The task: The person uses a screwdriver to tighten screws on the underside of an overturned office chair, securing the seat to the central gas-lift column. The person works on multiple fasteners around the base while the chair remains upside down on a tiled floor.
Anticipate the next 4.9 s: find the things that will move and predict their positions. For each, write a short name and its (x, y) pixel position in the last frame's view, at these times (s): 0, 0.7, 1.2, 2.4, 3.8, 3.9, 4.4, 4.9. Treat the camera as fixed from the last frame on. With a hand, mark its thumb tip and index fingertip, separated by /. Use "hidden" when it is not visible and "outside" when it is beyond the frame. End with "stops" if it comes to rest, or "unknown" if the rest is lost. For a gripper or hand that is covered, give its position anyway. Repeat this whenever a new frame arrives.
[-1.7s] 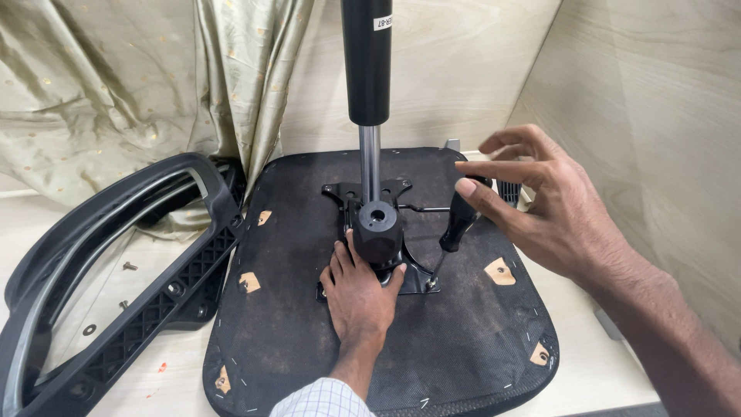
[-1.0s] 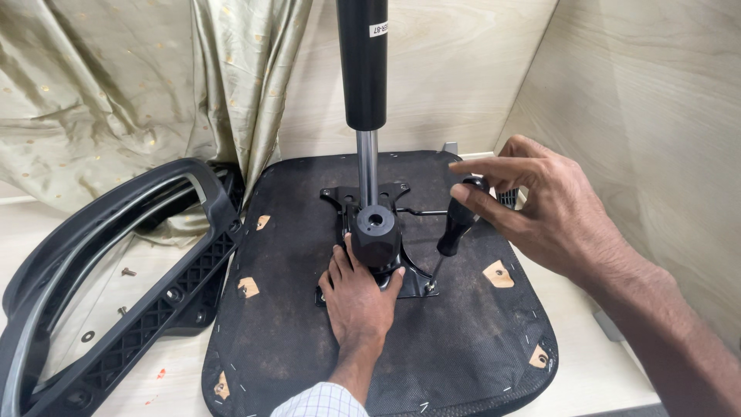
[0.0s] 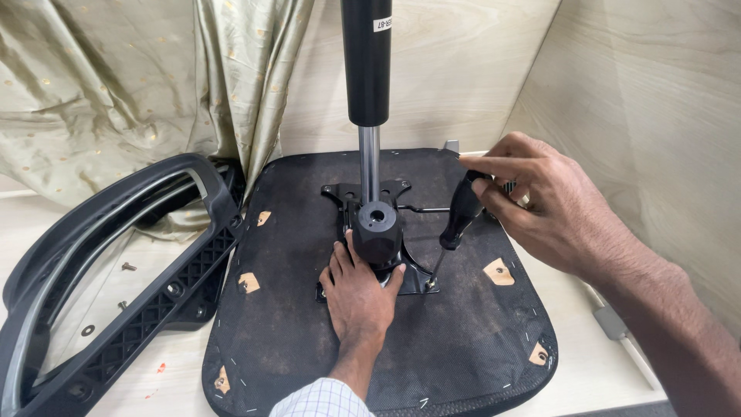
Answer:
right hand: (480, 191)/(467, 174) (451, 194)/(486, 176) (456, 189)/(478, 193) (467, 181)/(487, 203) (456, 211)/(460, 192) (454, 198)/(463, 192) (447, 189)/(450, 173) (447, 188)/(448, 161)

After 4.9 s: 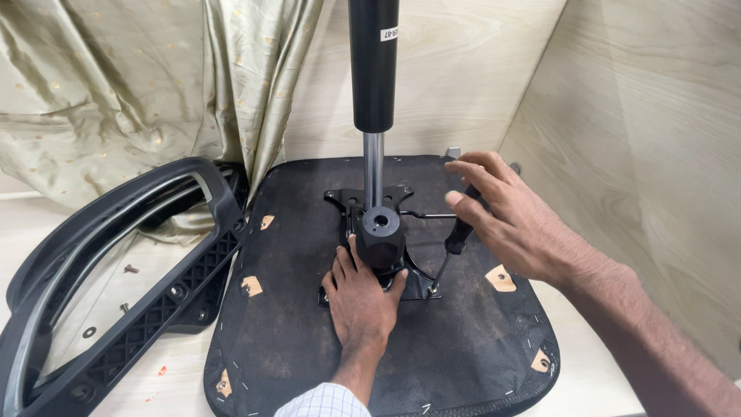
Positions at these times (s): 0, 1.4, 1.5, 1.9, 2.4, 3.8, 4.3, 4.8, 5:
right hand: (450, 194)/(451, 167) (454, 191)/(453, 184) (454, 188)/(442, 177) (464, 187)/(458, 186) (470, 188)/(465, 183) (463, 182)/(482, 195) (459, 191)/(472, 192) (455, 188)/(456, 194) (451, 203)/(461, 185)

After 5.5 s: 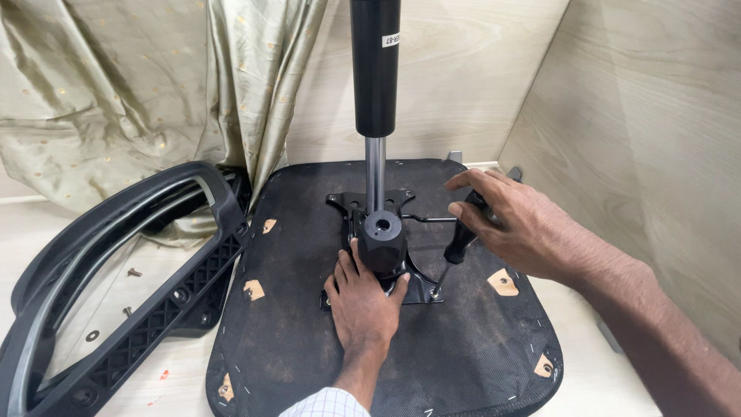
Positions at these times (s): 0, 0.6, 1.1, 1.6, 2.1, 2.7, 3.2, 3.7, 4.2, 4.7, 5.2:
black-handled screwdriver: (459, 243) (456, 243) (459, 240) (453, 248) (455, 250) (457, 245) (453, 252) (448, 254) (448, 242) (441, 246) (507, 233)
silver mounting screw: (435, 294) (436, 293) (435, 294) (437, 296) (434, 296) (439, 298) (435, 298) (439, 296) (438, 296) (435, 295) (472, 303)
left hand: (407, 278)/(352, 243) (408, 277)/(354, 241) (407, 276)/(353, 240) (408, 279)/(352, 242) (407, 279)/(353, 241) (408, 279)/(352, 243) (406, 281)/(351, 243) (407, 278)/(351, 242) (404, 279)/(350, 241) (404, 279)/(348, 240) (357, 292)/(315, 255)
right hand: (455, 208)/(456, 195) (449, 220)/(459, 205) (451, 203)/(481, 197) (468, 257)/(443, 237) (464, 255)/(480, 241) (472, 247)/(483, 229) (453, 243)/(474, 233) (452, 240)/(470, 237) (459, 246)/(450, 241) (452, 235)/(443, 240) (521, 244)/(526, 229)

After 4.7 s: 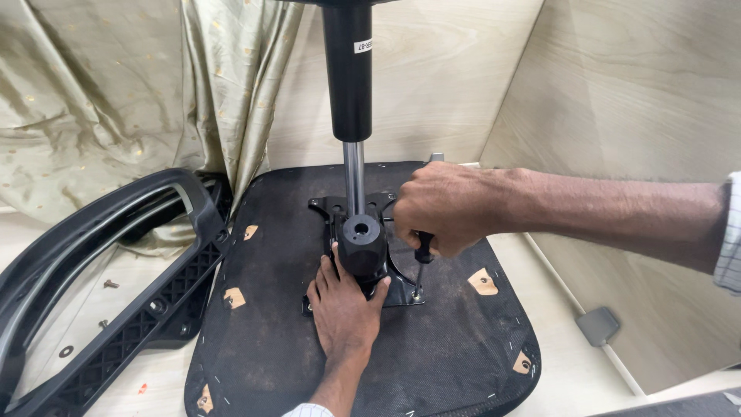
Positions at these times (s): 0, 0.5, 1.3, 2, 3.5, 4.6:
black-handled screwdriver: (424, 248) (488, 233) (499, 341) (526, 310) (473, 368) (519, 327)
black office chair: (360, 262) (360, 262) (373, 266) (387, 281) (389, 275) (406, 266)
silver mounting screw: (416, 297) (452, 304) stops
left hand: (389, 281)/(334, 244) (343, 295)/(301, 259) (277, 323)/(211, 312) (307, 372)/(237, 377) (399, 207)/(364, 168) (398, 194)/(380, 183)
right hand: (434, 237)/(425, 242) (501, 244)/(507, 229) (492, 372)/(527, 363) (531, 344)/(550, 321) (465, 400)/(490, 387) (510, 382)/(517, 367)

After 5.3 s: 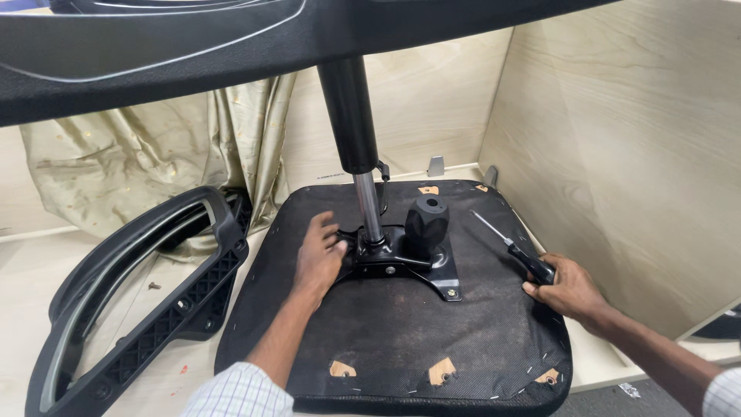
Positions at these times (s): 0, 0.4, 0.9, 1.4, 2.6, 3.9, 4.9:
black-handled screwdriver: (520, 256) (501, 308) (493, 330) (352, 224) (351, 271) stops
left hand: (344, 246)/(330, 214) (297, 300)/(252, 280) (314, 301)/(255, 288) stops
right hand: (527, 288)/(536, 274) (491, 340)/(525, 330) (487, 349)/(510, 341) (373, 239)/(384, 225) (374, 285)/(375, 271) (364, 278)/(369, 265) (366, 284)/(371, 271)

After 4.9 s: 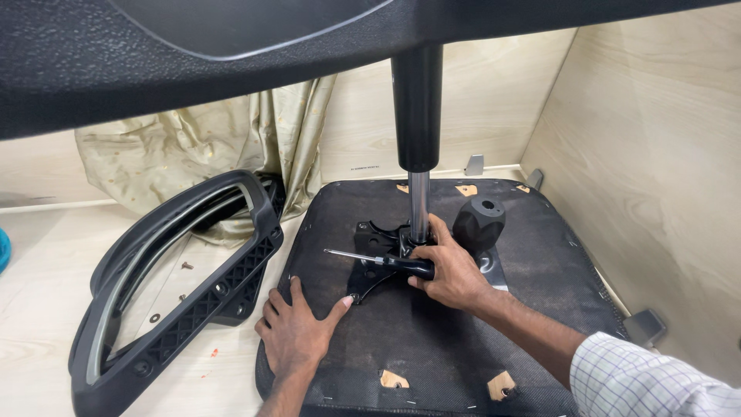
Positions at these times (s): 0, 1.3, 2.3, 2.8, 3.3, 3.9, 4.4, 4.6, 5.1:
black-handled screwdriver: (391, 264) (393, 269) (399, 297) (401, 297) (402, 294) (405, 295) (401, 294) (404, 293) (415, 290)
small dark screw: (186, 265) (186, 265) (186, 265) (186, 265) hidden hidden (174, 249) (190, 228) (332, 273)
left hand: (350, 302)/(293, 284) (348, 302)/(293, 285) (208, 268)/(192, 267) (208, 294)/(197, 278) (195, 292)/(195, 263) (193, 283)/(198, 282) (181, 250)/(180, 243) (203, 226)/(199, 216) (339, 270)/(335, 259)
right hand: (411, 284)/(414, 270) (406, 294)/(411, 276) (398, 323)/(417, 308) (396, 323)/(418, 305) (398, 320)/(419, 302) (400, 321)/(422, 306) (398, 323)/(421, 305) (402, 321)/(425, 307) (413, 313)/(433, 301)

